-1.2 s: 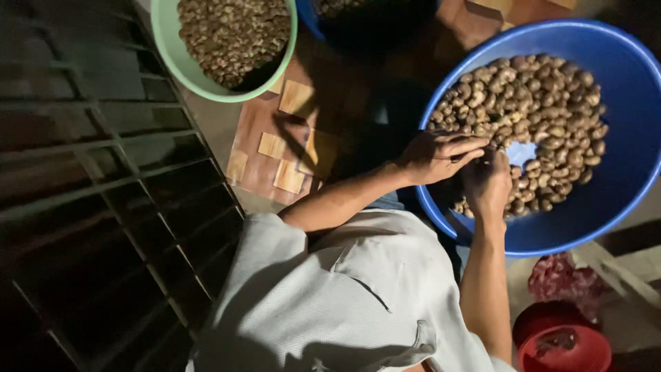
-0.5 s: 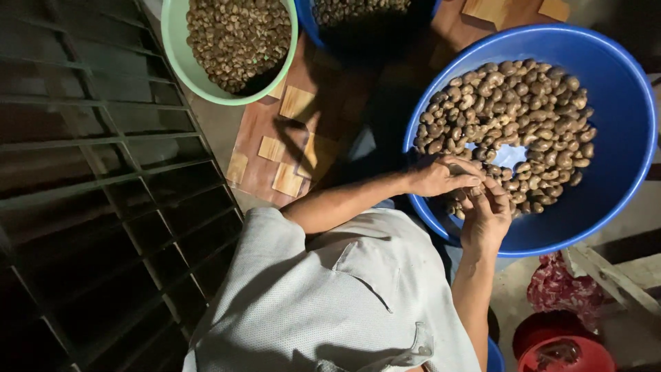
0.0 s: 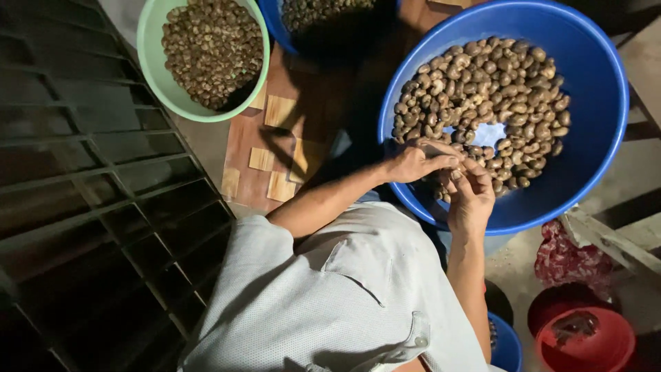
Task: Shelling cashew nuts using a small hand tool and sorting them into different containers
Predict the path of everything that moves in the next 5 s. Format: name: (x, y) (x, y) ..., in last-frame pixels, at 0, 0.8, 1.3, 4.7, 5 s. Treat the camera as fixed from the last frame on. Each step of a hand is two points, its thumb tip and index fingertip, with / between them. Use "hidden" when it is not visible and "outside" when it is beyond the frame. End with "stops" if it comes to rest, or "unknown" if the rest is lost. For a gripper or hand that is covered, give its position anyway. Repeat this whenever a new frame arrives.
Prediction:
right hand: (456, 171)/(466, 162) (455, 170)/(457, 160) (460, 169)/(461, 157) (580, 285)/(598, 287) (588, 172)/(605, 162)

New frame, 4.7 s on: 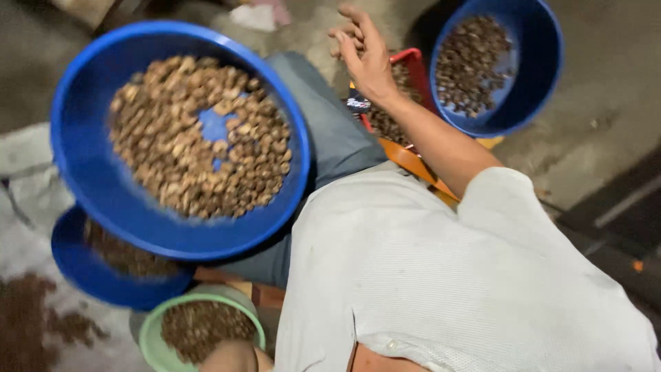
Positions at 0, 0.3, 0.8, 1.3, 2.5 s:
small metal shelling knife: hidden hidden (222, 290) (208, 242) (213, 197)
right hand: (341, 36)/(341, 15) (188, 96)/(172, 82) (168, 103)/(158, 98) (193, 106)/(188, 101) (230, 170)/(229, 160)

